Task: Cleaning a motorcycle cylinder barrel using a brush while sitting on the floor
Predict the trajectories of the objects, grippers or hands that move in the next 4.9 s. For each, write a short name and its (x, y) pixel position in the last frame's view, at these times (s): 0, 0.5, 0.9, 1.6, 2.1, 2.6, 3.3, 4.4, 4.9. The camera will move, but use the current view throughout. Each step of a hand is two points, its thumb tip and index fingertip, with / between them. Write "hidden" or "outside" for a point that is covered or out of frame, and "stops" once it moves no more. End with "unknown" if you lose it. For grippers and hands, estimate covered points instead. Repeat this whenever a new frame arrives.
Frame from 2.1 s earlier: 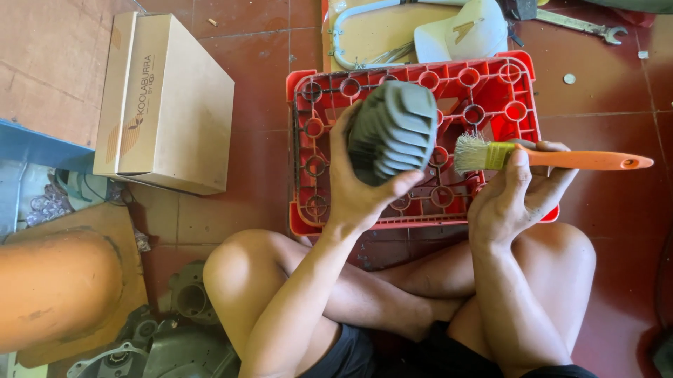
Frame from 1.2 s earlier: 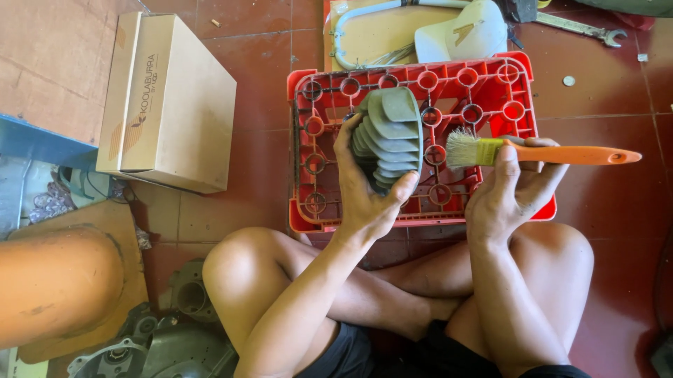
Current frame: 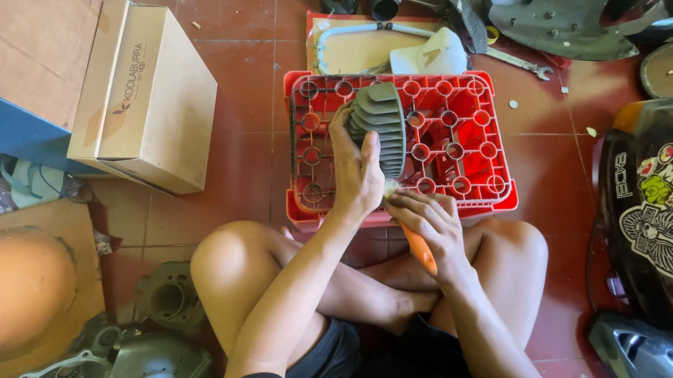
grey finned cylinder head: (379, 130) (379, 129) (381, 125) (371, 119) (375, 115) (384, 146) (379, 148) (386, 154) (388, 152)
orange-handled paintbrush: (411, 228) (446, 77) (437, 204) (473, 192) (462, 201) (465, 200) (460, 188) (432, 176) (398, 220)
left hand: (373, 135)/(357, 105) (374, 136)/(360, 106) (377, 133)/(361, 105) (422, 150)/(346, 90) (388, 145)/(361, 73) (365, 129)/(369, 98) (343, 131)/(370, 102) (351, 138)/(380, 112) (351, 136)/(378, 109)
right hand: (384, 221)/(385, 209) (413, 83)/(428, 69) (417, 182)/(425, 180) (469, 184)/(474, 182) (449, 190)/(456, 187) (455, 192)/(460, 187) (447, 180)/(455, 165) (413, 175)/(425, 155) (377, 216)/(373, 203)

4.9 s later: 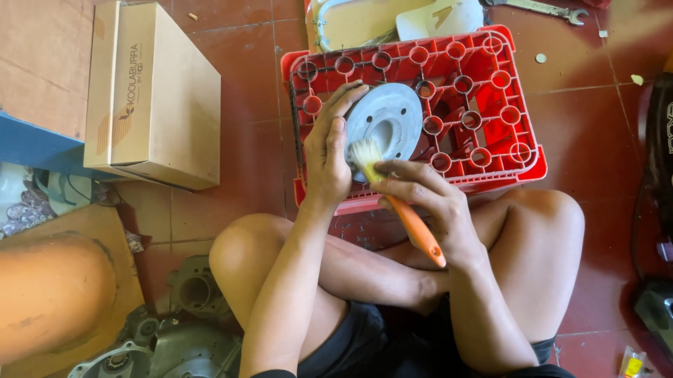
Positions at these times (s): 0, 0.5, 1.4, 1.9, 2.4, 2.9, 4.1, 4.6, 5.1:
grey finned cylinder head: (381, 131) (376, 132) (375, 131) (378, 134) (374, 137) (375, 136) (416, 140) (392, 135) (399, 132)
orange-handled paintbrush: (397, 203) (440, 194) (409, 181) (454, 113) (434, 124) (456, 180) (499, 163) (481, 199) (524, 185)
left hand: (339, 118)/(366, 86) (337, 116)/(362, 85) (317, 123)/(362, 85) (349, 118)/(361, 88) (344, 119)/(366, 92) (359, 122)/(365, 89) (403, 150)/(430, 121) (371, 130)/(385, 93) (414, 148)/(389, 80)
right hand: (375, 200)/(370, 188) (420, 192)/(418, 174) (374, 177)/(374, 162) (432, 110)/(438, 92) (410, 118)/(411, 101) (435, 170)/(441, 162) (494, 162)/(497, 141) (474, 194)/(475, 173) (518, 181)/(525, 162)

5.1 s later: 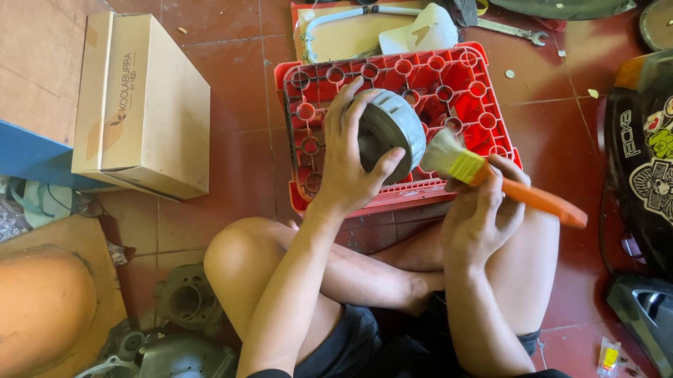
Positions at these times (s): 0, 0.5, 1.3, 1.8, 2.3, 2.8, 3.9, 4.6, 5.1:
grey finned cylinder head: (387, 135) (384, 139) (382, 140) (337, 140) (336, 144) (338, 143) stops
orange-handled paintbrush: (500, 183) (497, 182) (462, 146) (431, 150) (432, 133) (400, 174) (405, 201) (407, 191) (389, 218)
left hand: (402, 150)/(377, 89) (401, 150)/(384, 100) (387, 158)/(385, 105) (309, 138)/(311, 103) (309, 120)/(307, 99) (325, 120)/(312, 99) stops
right hand: (495, 179)/(499, 162) (478, 173)/(482, 159) (458, 141)/(448, 135) (412, 146)/(417, 133) (411, 124)/(412, 115) (377, 174)/(377, 165) (381, 193)/(382, 188) (391, 185)/(396, 176) (371, 215)/(369, 212)

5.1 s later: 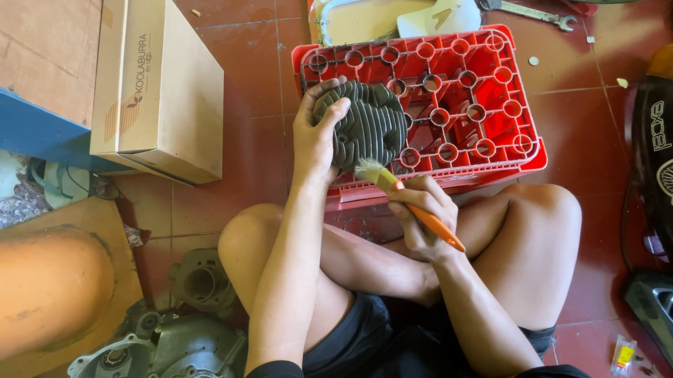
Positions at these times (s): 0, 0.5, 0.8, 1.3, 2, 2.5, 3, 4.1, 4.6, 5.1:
grey finned cylinder head: (362, 127) (365, 127) (370, 129) (380, 133) (395, 148) (398, 146) (398, 151) (383, 138) (376, 136) (368, 131)
orange-handled paintbrush: (409, 204) (437, 177) (490, 145) (486, 163) (478, 168) (476, 173) (496, 163) (427, 205) (407, 213) (404, 240)
left hand: (347, 100)/(336, 81) (355, 100)/(344, 78) (368, 112)/(357, 83) (382, 127)/(371, 81) (406, 172)/(400, 90) (411, 178)/(405, 92) (414, 187)/(415, 102) (391, 138)/(377, 84) (385, 127)/(370, 81) (357, 107)/(358, 84)
right hand: (390, 200)/(389, 197) (426, 179)/(427, 160) (473, 133)/(480, 127) (473, 155)/(473, 150) (448, 162)/(454, 150) (452, 160)/(464, 154) (494, 151)/(495, 153) (408, 199)/(416, 183) (389, 210)/(398, 197) (383, 226)/(381, 221)

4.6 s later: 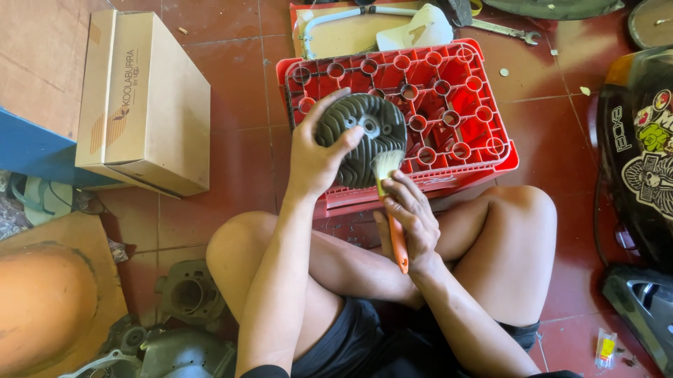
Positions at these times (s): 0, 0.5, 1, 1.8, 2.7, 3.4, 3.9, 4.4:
grey finned cylinder head: (360, 140) (352, 135) (353, 136) (356, 138) (355, 138) (361, 130) (348, 132) (364, 129)
orange-handled paintbrush: (392, 212) (391, 240) (448, 188) (397, 218) (370, 220) (430, 208) (481, 182) (426, 191)
left hand: (367, 130)/(351, 88) (340, 113)/(341, 91) (331, 108)/(344, 109) (340, 110)/(345, 115) (339, 107)/(345, 114) (393, 152)/(369, 115) (325, 140)/(311, 79) (376, 121)/(374, 97)
right hand: (374, 210)/(382, 197) (371, 228)/(369, 223) (456, 182)/(438, 168) (389, 216)/(384, 214) (358, 219)/(358, 212) (416, 203)/(414, 199) (475, 178)/(466, 175) (413, 201)/(406, 179)

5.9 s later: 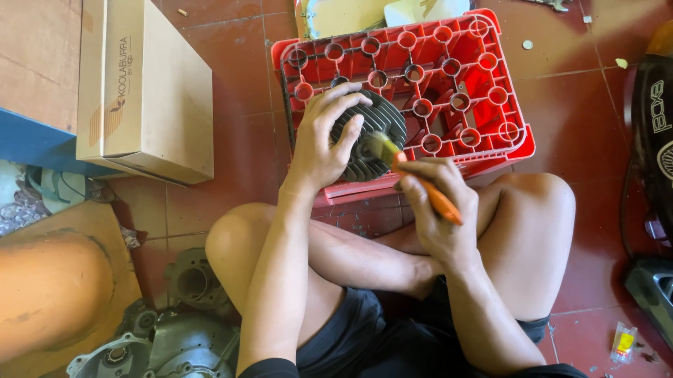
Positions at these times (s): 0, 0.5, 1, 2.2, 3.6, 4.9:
grey finned cylinder head: (364, 134) (363, 134) (361, 133) (375, 143) (373, 129) (363, 113)
orange-handled paintbrush: (412, 176) (419, 174) (449, 167) (437, 217) (461, 46) (400, 28)
left hand: (362, 116)/(371, 100) (361, 113)/(368, 88) (345, 99)/(348, 90) (378, 133)/(362, 97) (393, 147)/(372, 86) (354, 134)/(343, 62)
right hand: (405, 176)/(398, 164) (414, 177)/(408, 163) (433, 177)/(449, 157) (432, 234)/(434, 213) (456, 56)/(451, 25) (386, 26)/(394, 8)

